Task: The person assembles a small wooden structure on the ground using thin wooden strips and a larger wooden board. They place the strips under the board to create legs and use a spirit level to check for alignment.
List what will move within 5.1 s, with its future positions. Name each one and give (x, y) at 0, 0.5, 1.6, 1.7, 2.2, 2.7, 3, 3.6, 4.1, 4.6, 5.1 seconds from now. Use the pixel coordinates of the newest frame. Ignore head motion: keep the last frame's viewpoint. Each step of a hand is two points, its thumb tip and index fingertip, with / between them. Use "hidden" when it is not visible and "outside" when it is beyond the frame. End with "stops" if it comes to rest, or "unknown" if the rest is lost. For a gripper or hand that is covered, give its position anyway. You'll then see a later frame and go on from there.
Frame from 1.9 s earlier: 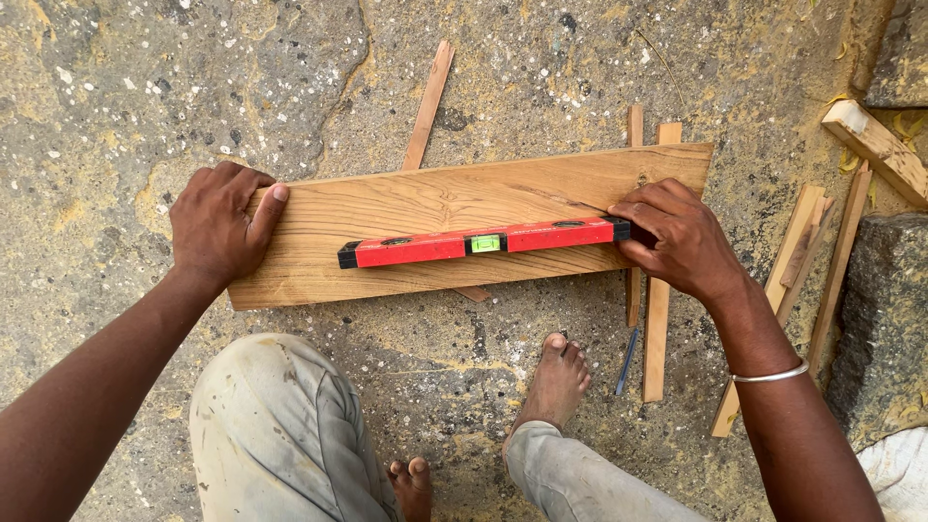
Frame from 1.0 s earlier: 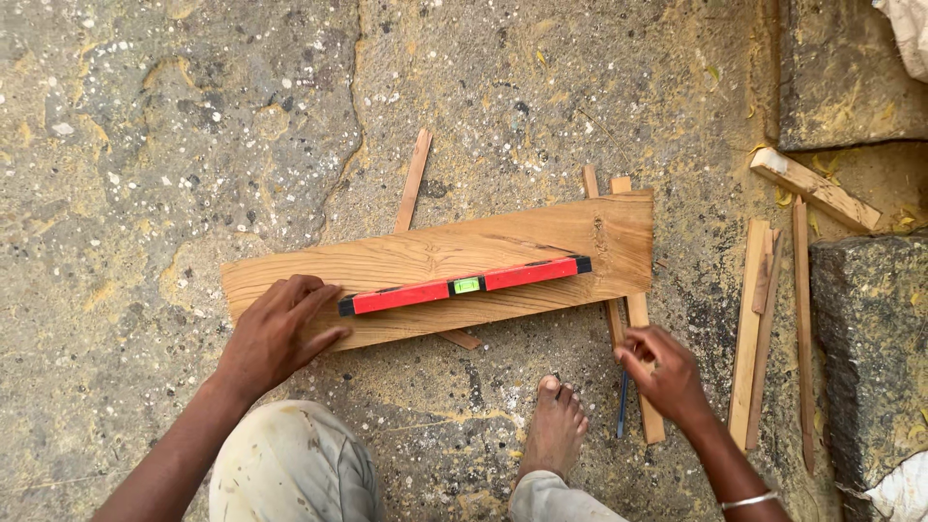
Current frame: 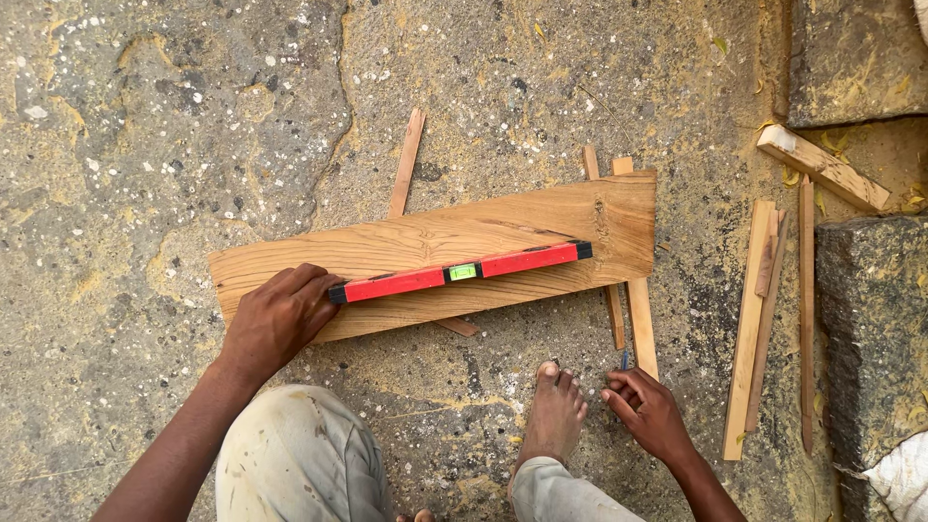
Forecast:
red spirit level: (463, 273) (460, 270) (456, 272) (456, 269) (453, 259) (439, 242) (434, 240) (431, 237) (433, 239) (455, 251) (455, 251)
left hand: (334, 306)/(334, 280) (332, 302)/(333, 278) (330, 303)/(332, 279) (329, 304)/(331, 279) (341, 290)/(342, 267) (348, 278)/(341, 257) (347, 275)/(341, 258) (345, 274)/(337, 255) (349, 275)/(342, 252) (331, 262)/(336, 242) (291, 181)/(278, 194)
right hand: (604, 394)/(607, 379) (599, 395)/(601, 380) (599, 396)/(601, 381) (600, 400)/(602, 384) (605, 438)/(610, 419) (604, 461)/(611, 443) (600, 460)/(607, 443) (595, 458)/(603, 440) (592, 460)/(600, 441) (588, 457)/(593, 441) (601, 441)/(606, 424)

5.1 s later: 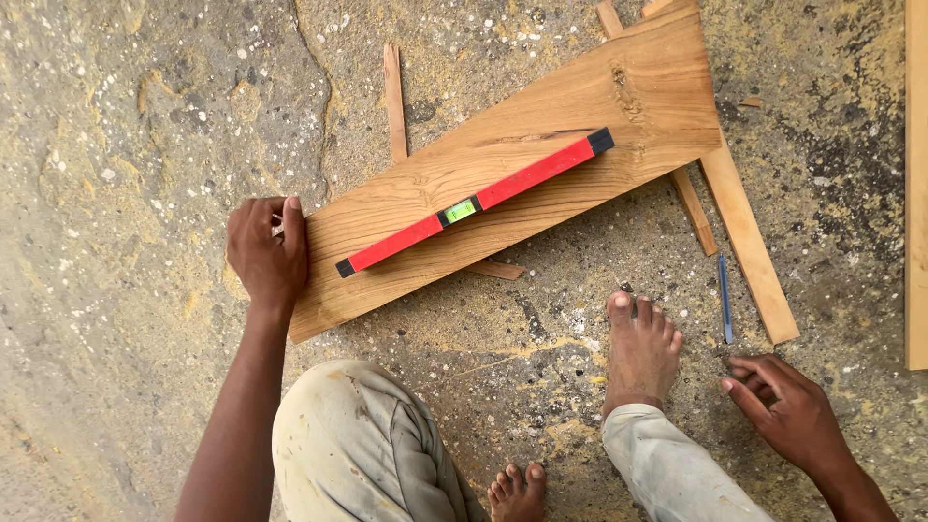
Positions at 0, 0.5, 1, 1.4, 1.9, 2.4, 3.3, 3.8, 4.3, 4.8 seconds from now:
narrow wooden strip: (684, 196) (684, 196) (684, 196) (688, 193) (685, 187) (665, 183) (662, 129) stops
wide wooden board: (486, 188) (486, 188) (486, 188) (474, 192) (462, 184) (453, 175) (480, 206) stops
left hand: (292, 200)/(291, 214) (288, 194)/(287, 217) (382, 154)/(347, 126) (741, 198)/(769, 44) (704, 182)/(686, 47) (699, 179)/(683, 51) (337, 160)/(300, 145) (249, 237)/(251, 229) (210, 474)/(241, 429) (641, 309)/(674, 302)
right hand: (723, 384)/(729, 363) (719, 310)/(725, 294) (686, 250)/(710, 236) (689, 233)/(704, 220) (690, 228)/(703, 222) (679, 222)/(684, 222) (743, 250)/(753, 231) (749, 290)/(753, 271) (754, 294)/(757, 282) (741, 298)/(743, 284)

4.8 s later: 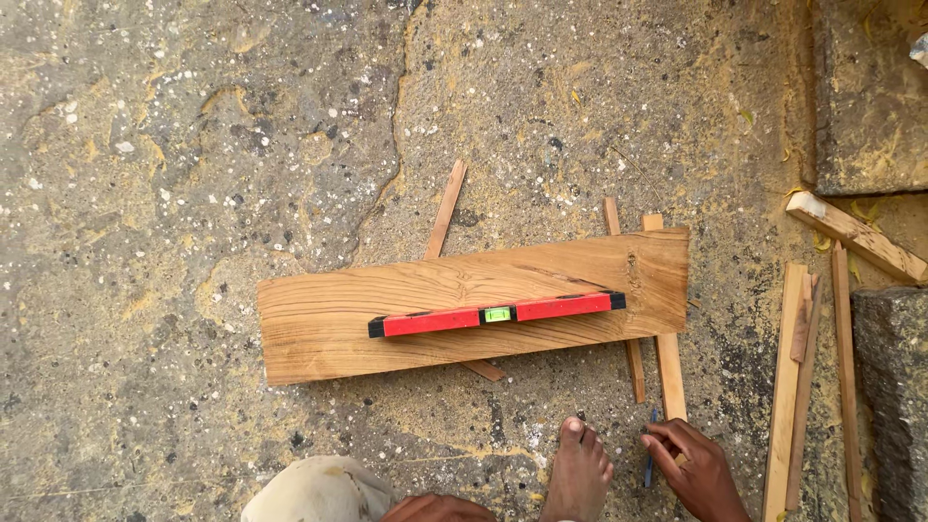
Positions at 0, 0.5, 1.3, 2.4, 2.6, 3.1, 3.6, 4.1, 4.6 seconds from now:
narrow wooden strip: (625, 300) (625, 300) (623, 296) (619, 299) (619, 299) (619, 299) (619, 299) (624, 339) (630, 321)
wide wooden board: (476, 306) (476, 306) (476, 306) (476, 306) (476, 306) (476, 306) (476, 306) (436, 276) (449, 259)
red spirit level: (497, 315) (497, 315) (497, 315) (487, 314) (487, 311) (489, 311) (490, 296) stops
left hand: (576, 427)/(599, 429) (570, 457)/(574, 430) (541, 458)/(565, 426) (575, 469)/(568, 447) (568, 474)/(561, 452) (549, 486)/(541, 463) outside/(510, 507) (688, 351)/(720, 241) (663, 342)/(678, 245)
right hand: (647, 441)/(649, 430) (667, 429)/(669, 418) (627, 371)/(641, 365) (610, 312)/(603, 285) (610, 308)/(604, 288) (612, 309)/(608, 288) (631, 311)/(635, 276) (625, 371)/(645, 362) (644, 355)/(649, 358)

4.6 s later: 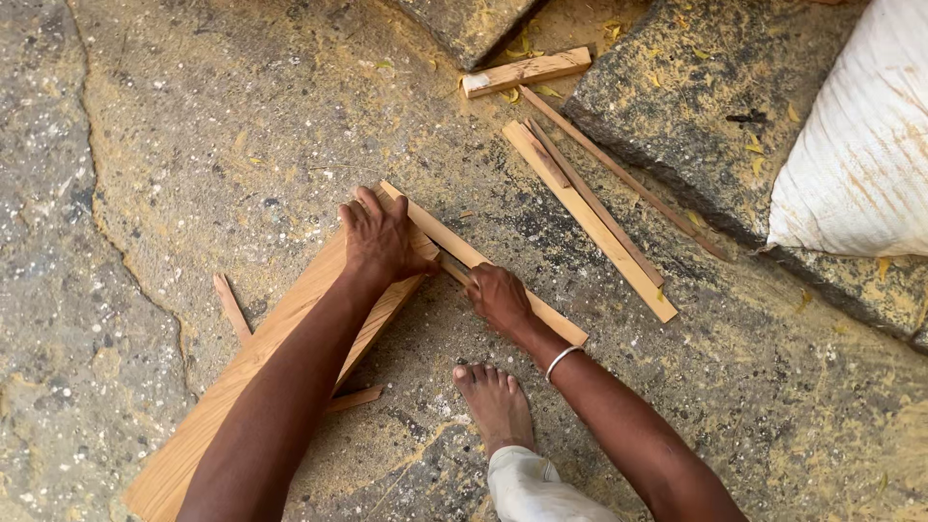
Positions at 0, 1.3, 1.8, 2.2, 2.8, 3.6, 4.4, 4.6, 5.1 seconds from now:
short wooden shim strip: (352, 399) (352, 399) (352, 399) (328, 393) (323, 409) (330, 415) (344, 410) (341, 418) (328, 424)
narrow wooden strip: (452, 270) (453, 267) (408, 240) stops
wide wooden board: (283, 341) (310, 332) (310, 332) (312, 330) stops
left hand: (442, 276)/(398, 201) (317, 263)/(270, 206) (106, 429)/(92, 427) (106, 427)/(98, 430) (103, 427)/(101, 432) (107, 432)/(106, 442) (110, 428)/(108, 443) stops
right hand: (469, 289)/(475, 287) (466, 304)/(472, 283) (375, 414)/(371, 379) (338, 394)/(321, 388) (329, 421)/(299, 403) (343, 436)/(342, 401) (354, 416)/(349, 403) (351, 432)/(358, 425) (333, 445)/(361, 431)

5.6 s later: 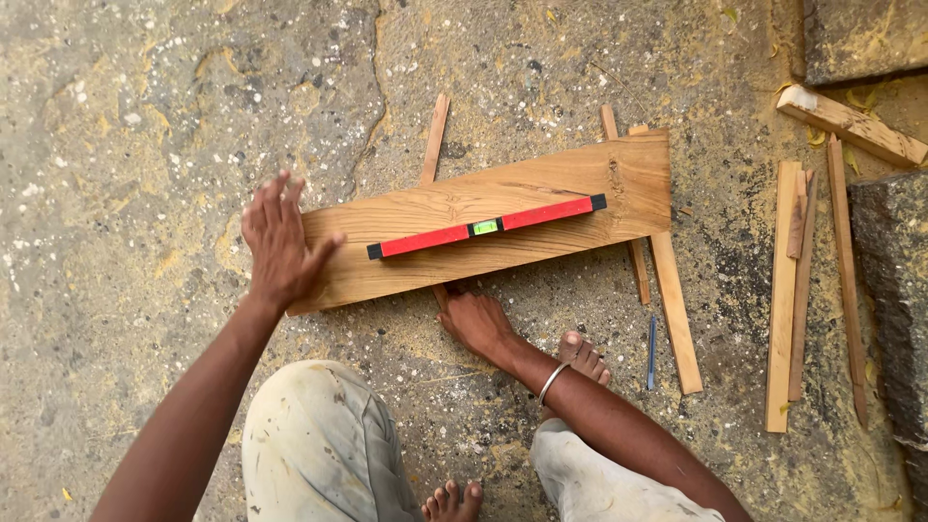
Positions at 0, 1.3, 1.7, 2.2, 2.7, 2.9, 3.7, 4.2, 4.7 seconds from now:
short wooden shim strip: (441, 296) (458, 354) stops
left hand: (346, 241)/(303, 182) (345, 320)/(329, 210) (345, 317)/(326, 210) (376, 325)/(346, 211) (352, 309)/(333, 207) stops
right hand: (437, 315)/(457, 313) (483, 371)/(489, 361) (479, 367)/(491, 354) stops

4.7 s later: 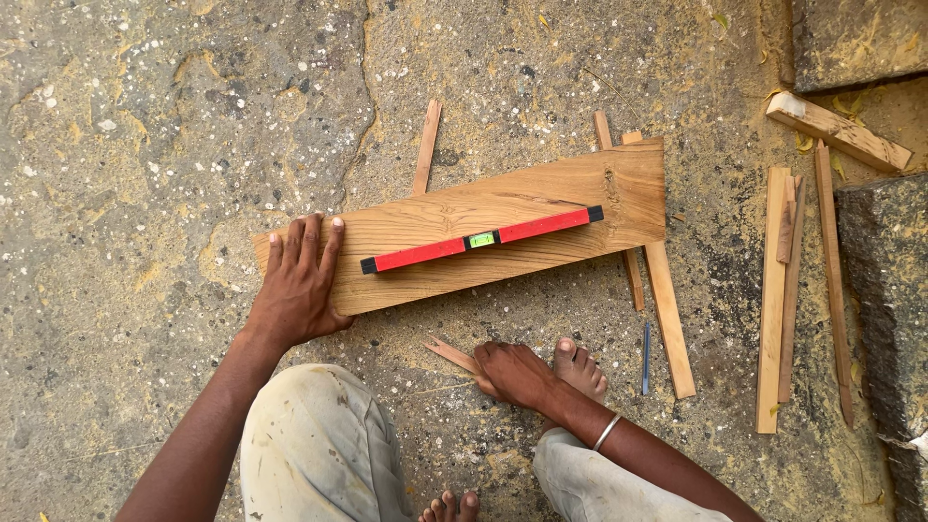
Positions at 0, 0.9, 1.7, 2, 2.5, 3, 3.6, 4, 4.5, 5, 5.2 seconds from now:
short wooden shim strip: (458, 358) (433, 313) (437, 312) (446, 306) (452, 304) (460, 298) (459, 302) (463, 300) (484, 301) (471, 295) (473, 294)
right hand: (478, 380)/(486, 362) (446, 329)/(434, 299) (455, 331)/(456, 319) (462, 323)/(435, 291) (477, 317)/(448, 296) (477, 313)/(465, 297) (479, 314)/(479, 307) (486, 308)/(485, 302) (495, 321)/(504, 320) (474, 307)/(482, 291) (473, 313)/(482, 285)

